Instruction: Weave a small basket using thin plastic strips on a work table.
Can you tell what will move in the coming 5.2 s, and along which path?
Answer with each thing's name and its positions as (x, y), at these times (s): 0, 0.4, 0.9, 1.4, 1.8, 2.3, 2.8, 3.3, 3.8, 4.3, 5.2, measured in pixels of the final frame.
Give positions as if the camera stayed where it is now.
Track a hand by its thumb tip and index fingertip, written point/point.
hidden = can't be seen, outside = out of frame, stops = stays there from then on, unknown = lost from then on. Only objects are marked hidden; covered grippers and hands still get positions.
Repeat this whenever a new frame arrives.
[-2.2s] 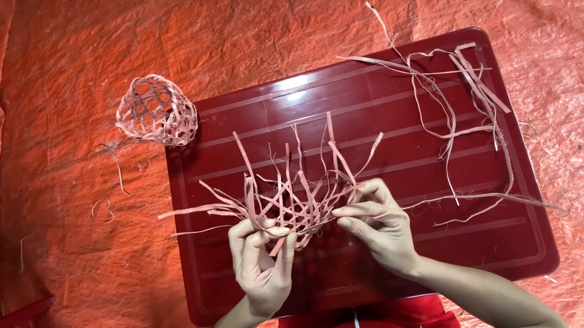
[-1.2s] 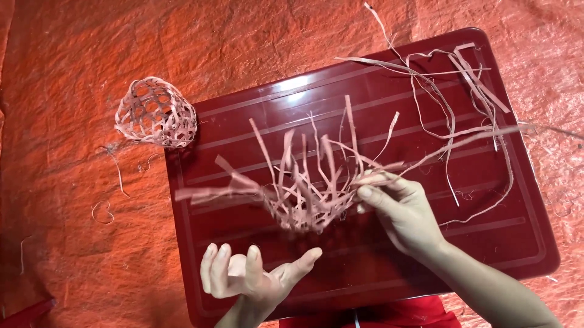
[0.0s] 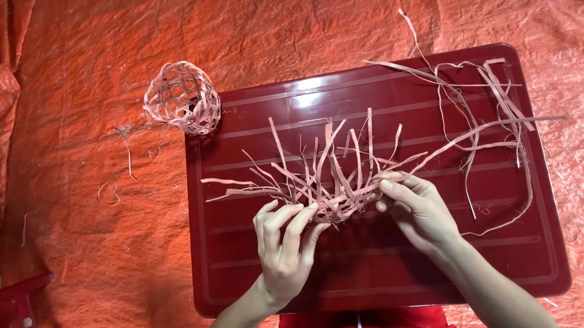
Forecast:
partly woven pink basket with loose strip ends: (333, 193) (332, 200) (329, 203) (324, 205) stops
left hand: (325, 222)/(312, 209) (343, 250)/(338, 242) (336, 225)/(339, 220) (351, 243)/(331, 212) (336, 234)/(324, 224) (329, 232)/(323, 224) (335, 231)/(326, 217) (328, 232)/(325, 225) (338, 232)/(340, 225) (336, 231)/(335, 225) (331, 225)/(343, 220)
right hand: (383, 185)/(378, 180) (380, 205)/(376, 201) (369, 233)/(363, 217) (365, 234)/(371, 215) (380, 222)/(376, 210) (366, 226)/(360, 213) (350, 234)/(346, 214) (350, 234)/(351, 223) (350, 235)/(345, 229) (350, 234)/(345, 227) (355, 219)/(353, 224)

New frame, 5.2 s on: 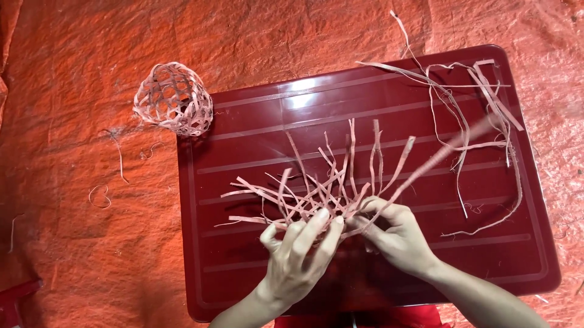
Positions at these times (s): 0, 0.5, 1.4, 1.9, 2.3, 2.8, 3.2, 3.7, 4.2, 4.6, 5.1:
partly woven pink basket with loose strip ends: (319, 206) (319, 208) (322, 200) (316, 203) (306, 202) (306, 201) (310, 202) (307, 196) (313, 194) (320, 196) (320, 199)
left hand: (328, 226)/(340, 222) (333, 239)/(338, 230) (343, 238)/(337, 218) (336, 238)/(332, 235) (330, 231)/(334, 217) (325, 229)/(337, 210) (341, 241)/(336, 232) (328, 248)/(329, 227) (332, 228)/(331, 214) (348, 239)/(338, 228) (340, 232)/(329, 237)
right hand: (352, 221)/(350, 225) (352, 216)/(344, 212) (349, 230)/(337, 224) (341, 235)/(354, 238) (359, 239)/(333, 241) (344, 241)/(328, 236) (348, 239)/(342, 239) (352, 248)/(342, 249) (359, 230)/(339, 218) (351, 226)/(340, 217) (355, 236)/(345, 232)

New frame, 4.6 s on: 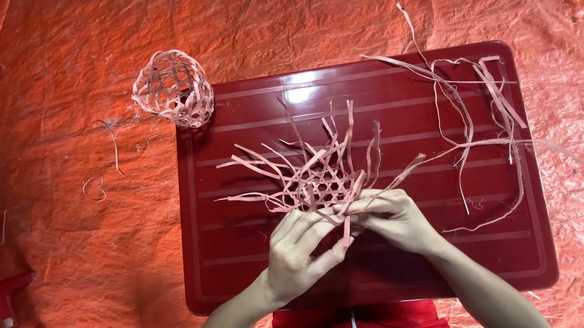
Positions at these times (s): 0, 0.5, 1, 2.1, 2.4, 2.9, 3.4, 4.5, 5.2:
partly woven pink basket with loose strip ends: (321, 190) (321, 193) (323, 195) (310, 205) (306, 204) (307, 202) (316, 198) (308, 204) (316, 183)
left hand: (349, 233)/(339, 222) (341, 226)/(330, 231) (324, 217)/(318, 219) (313, 226)/(304, 227) (312, 225)/(308, 219) (322, 226)/(319, 217) (318, 216)/(316, 190) (325, 217)/(332, 203) (330, 203)/(306, 183)
right hand: (351, 220)/(340, 212) (355, 230)/(346, 226) (358, 224)/(358, 216) (347, 216)/(344, 244) (332, 239)/(327, 216) (322, 225)/(324, 219) (338, 217)/(337, 211) (334, 221)/(330, 213) (350, 202)/(347, 195)

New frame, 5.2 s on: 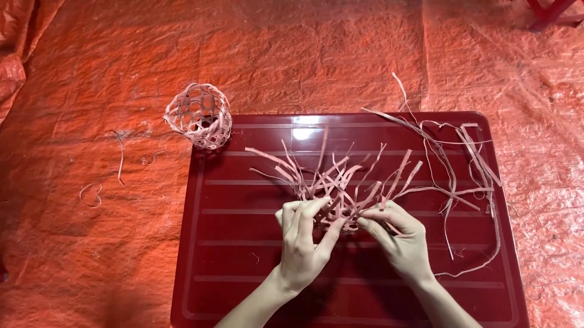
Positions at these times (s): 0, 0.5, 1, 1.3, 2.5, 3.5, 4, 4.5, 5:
partly woven pink basket with loose strip ends: (334, 202) (333, 200) (340, 203) (338, 204) (358, 198) (348, 207) (354, 213) (322, 211) (319, 211)
left hand: (344, 221)/(326, 200) (341, 217)/(339, 205) (352, 218)/(360, 217) (359, 225)/(364, 226) (348, 215)/(357, 213) (343, 234)/(364, 232) (298, 189)/(326, 178) (304, 235)/(297, 192) (287, 203)/(297, 180)
right hand: (361, 223)/(359, 216) (360, 225)/(359, 220) (375, 222)/(377, 218) (372, 227)/(371, 228) (386, 233)/(396, 224) (366, 230)/(362, 231) (373, 242)/(373, 235) (353, 258)/(347, 249) (358, 256)/(344, 247)

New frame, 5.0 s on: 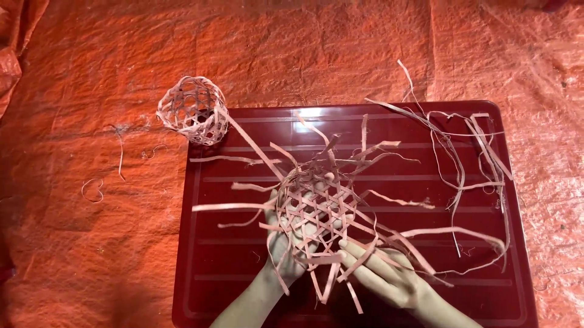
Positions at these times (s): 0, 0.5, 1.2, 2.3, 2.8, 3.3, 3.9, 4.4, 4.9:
partly woven pink basket with loose strip ends: (318, 211) (345, 205) (350, 223) (338, 214) (334, 211) (332, 210) (339, 206) stops
left hand: (284, 202)/(296, 177) (291, 223)/(313, 173) (370, 257)/(360, 234) (359, 241)/(350, 220) (351, 239)/(338, 213) (352, 238)/(340, 207) (334, 218)/(348, 209) (333, 216)/(350, 211) (335, 217)/(350, 214)
right hand: (358, 259)/(342, 251) (386, 243)/(380, 248) (378, 245)/(385, 234) (364, 229)/(365, 222) (354, 240)/(355, 218) (354, 231)/(352, 216) (362, 228)/(369, 207) (369, 221)/(360, 211) (374, 224)/(360, 210)

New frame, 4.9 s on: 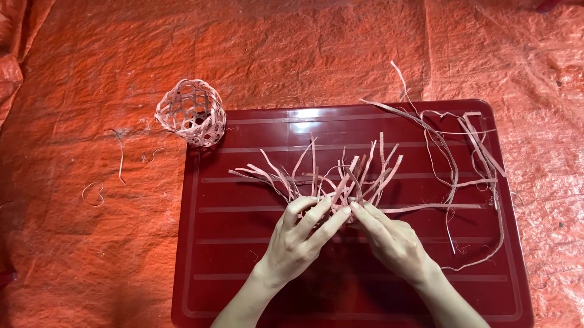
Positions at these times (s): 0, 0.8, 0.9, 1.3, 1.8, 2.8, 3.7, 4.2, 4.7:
partly woven pink basket with loose strip ends: (336, 200) (339, 206) (338, 205) (337, 209) (338, 208) (346, 204) (351, 204) stops
left hand: (332, 215)/(347, 212) (342, 232)/(323, 198) (341, 231)/(324, 199) (345, 234)/(322, 201) (346, 233)/(325, 202) (334, 219)/(321, 196) (319, 222)/(346, 202) (315, 228)/(349, 202) (332, 222)/(346, 200)
right hand: (370, 222)/(357, 208) (381, 218)/(368, 207) (382, 216)/(366, 206) (378, 218)/(365, 207) (374, 216)/(365, 207) (389, 207)/(380, 199) (384, 212)/(375, 201) (382, 213)/(372, 197) (391, 212)/(375, 200)

